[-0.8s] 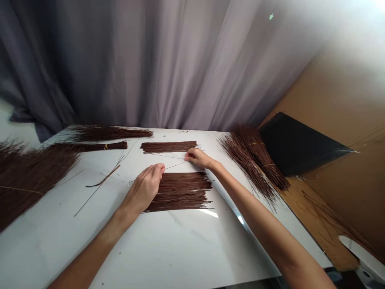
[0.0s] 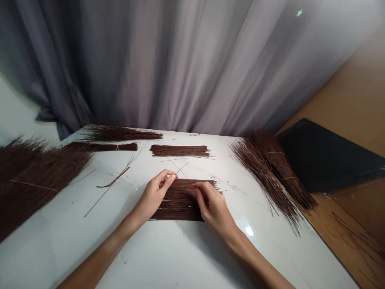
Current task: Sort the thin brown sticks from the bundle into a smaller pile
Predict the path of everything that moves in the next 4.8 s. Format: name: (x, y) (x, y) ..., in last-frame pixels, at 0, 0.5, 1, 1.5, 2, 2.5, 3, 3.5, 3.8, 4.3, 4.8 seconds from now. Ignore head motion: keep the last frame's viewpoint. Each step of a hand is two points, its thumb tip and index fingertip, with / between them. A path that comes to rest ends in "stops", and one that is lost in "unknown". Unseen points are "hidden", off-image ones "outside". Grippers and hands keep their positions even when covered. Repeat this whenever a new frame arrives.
thin brown stick: (176, 174) (177, 176) (178, 177) (190, 202) (196, 218) (187, 195) (185, 185) (184, 193) (190, 195) (187, 201) (181, 200)
thin brown stick: (186, 177) (182, 180) (182, 183) (194, 194) (199, 202) (202, 210) (206, 197) hidden hidden hidden (206, 189)
left hand: (177, 175)/(178, 181) (177, 177)/(179, 184) (180, 178)/(180, 185) (193, 201)/(188, 213) (196, 212)/(189, 224) (194, 203)/(190, 216) (194, 191)/(191, 200) (192, 197)/(188, 204) (194, 202)/(190, 209) (191, 198)/(186, 206) (193, 194)/(190, 202)
right hand: (199, 190)/(193, 189) (196, 193)/(190, 194) (194, 194)/(189, 196) (198, 186)/(196, 194) (205, 197)/(202, 203) (209, 203)/(205, 210) (211, 197)/(208, 202) (210, 195)/(202, 190) (201, 197)/(186, 187) (211, 191)/(201, 191) (207, 183)/(203, 194)

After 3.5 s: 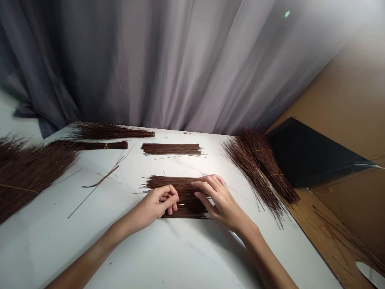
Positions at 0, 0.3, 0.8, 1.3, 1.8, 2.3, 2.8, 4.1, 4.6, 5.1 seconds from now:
thin brown stick: (173, 191) (180, 193) (176, 199) (170, 198) (173, 202) (182, 186) (263, 173) hidden hidden hidden
thin brown stick: hidden hidden hidden (195, 187) (196, 182) (184, 190) (264, 174) hidden hidden hidden
thin brown stick: hidden hidden hidden hidden hidden hidden hidden (172, 159) (184, 157) (169, 177)
left hand: (181, 195)/(177, 202) (183, 201)/(179, 207) (180, 196)/(175, 205) (181, 192)/(179, 201) (181, 192)/(178, 201) (176, 184)/(177, 186) (174, 196)/(175, 200) (175, 193)/(174, 199) (167, 180)/(172, 188) (169, 177)/(171, 185)
right hand: (199, 193)/(191, 188) (190, 195)/(175, 185) (200, 189)/(191, 189) (196, 182)/(192, 192) (196, 180)/(189, 185) (190, 191)/(188, 195) (267, 172)/(265, 173) (179, 158)/(180, 155) (196, 155)/(195, 153) (181, 189)/(179, 190)

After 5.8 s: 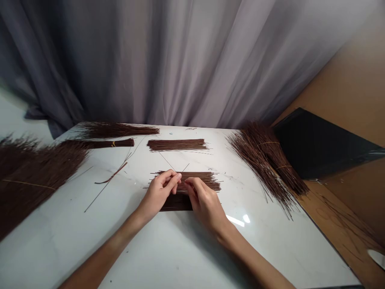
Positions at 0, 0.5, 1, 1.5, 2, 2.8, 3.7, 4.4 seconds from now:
thin brown stick: (179, 174) (180, 175) (176, 195) (189, 191) (190, 190) (183, 183) (179, 185) (180, 192)
thin brown stick: (177, 174) (176, 173) (182, 179) (200, 195) (197, 192) (200, 187) (202, 187) hidden
left hand: (182, 175)/(180, 185) (182, 174)/(181, 183) (187, 180)/(185, 191) (196, 189)/(191, 201) (197, 195)/(193, 207) (189, 183)/(189, 195) (187, 187)/(182, 194) (190, 193)/(183, 200)
right hand: (190, 186)/(185, 186) (190, 186)/(186, 186) (194, 180)/(194, 188) (200, 192)/(200, 199) (201, 190)/(198, 198) (207, 186)/(200, 188) (209, 186)/(202, 189) (198, 186)/(188, 177)

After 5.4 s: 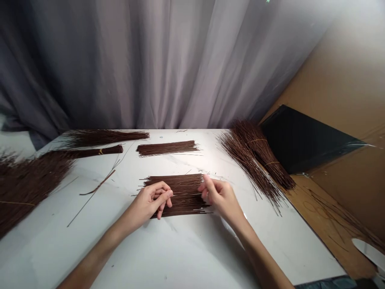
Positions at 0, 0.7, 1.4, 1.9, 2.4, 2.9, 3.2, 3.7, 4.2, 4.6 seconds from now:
thin brown stick: (168, 193) (167, 212) (178, 202) (169, 203) (250, 157) (255, 162) hidden hidden hidden hidden
thin brown stick: (203, 179) (197, 181) (194, 186) (169, 205) (251, 158) (256, 163) hidden hidden hidden hidden
left hand: (175, 191)/(171, 199) (182, 198)/(180, 210) (181, 199)/(182, 189) (166, 182)/(165, 185) (174, 201)/(177, 205) (174, 206)/(176, 208) (173, 201)/(175, 205) (167, 189)/(168, 193) (160, 185)/(162, 191) (159, 184)/(161, 192)
right hand: (204, 176)/(200, 191) (197, 178)/(197, 186) (195, 179)/(187, 184) (171, 204)/(174, 208) (250, 157)/(247, 158) (257, 160)/(258, 157) (218, 182)/(215, 183) (184, 207)/(185, 209) (182, 201)/(178, 195) (185, 161)/(185, 160)

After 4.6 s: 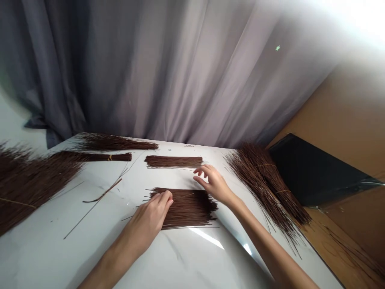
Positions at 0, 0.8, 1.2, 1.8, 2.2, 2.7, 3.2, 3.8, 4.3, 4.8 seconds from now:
thin brown stick: hidden (169, 170) (172, 170) (170, 172) (172, 172) (176, 172) (175, 175) (191, 185) (173, 195) (170, 192)
left hand: (170, 200)/(171, 209) (177, 211)/(181, 216) (177, 213)/(179, 221) (178, 218)/(179, 226) (178, 217)/(180, 225) (179, 218)/(181, 226) (178, 216)/(179, 226) (173, 197)/(175, 205) (177, 196)/(174, 208) (173, 190)/(172, 203)
right hand: (195, 178)/(195, 177) (193, 172)/(189, 174) (180, 171)/(182, 171) (180, 171)/(181, 171) (181, 172)/(182, 171) (181, 171)/(182, 173) (179, 174)/(180, 175) (195, 184)/(194, 186) (181, 206)/(180, 209) (185, 207)/(185, 215)

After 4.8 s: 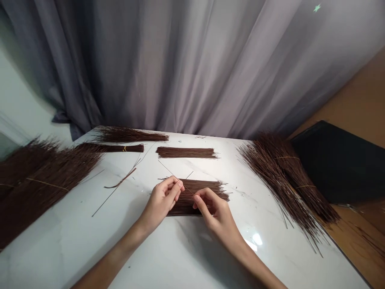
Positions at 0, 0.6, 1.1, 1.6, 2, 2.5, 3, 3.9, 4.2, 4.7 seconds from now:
thin brown stick: (180, 181) (182, 185) (198, 202) (199, 202) (198, 208) (197, 205) (200, 199) hidden hidden hidden
thin brown stick: (182, 184) (184, 185) (192, 197) (190, 198) (187, 190) (185, 189) (185, 188) (183, 192) (188, 202) (190, 201)
left hand: (183, 180)/(182, 192) (186, 184)/(185, 195) (197, 204)/(192, 217) (197, 203)/(189, 217) (191, 194)/(186, 208) (189, 189)/(185, 203) (192, 191)/(188, 202) (192, 198)/(187, 207) (196, 205)/(191, 212) (195, 202)/(189, 209)
right hand: (196, 197)/(196, 204) (195, 197)/(194, 204) (200, 195)/(201, 203) (203, 198)/(204, 207) (201, 207)/(202, 214) (202, 204)/(200, 211) (204, 199)/(202, 205) (215, 191)/(206, 188) (203, 198)/(190, 187) (219, 194)/(207, 193)

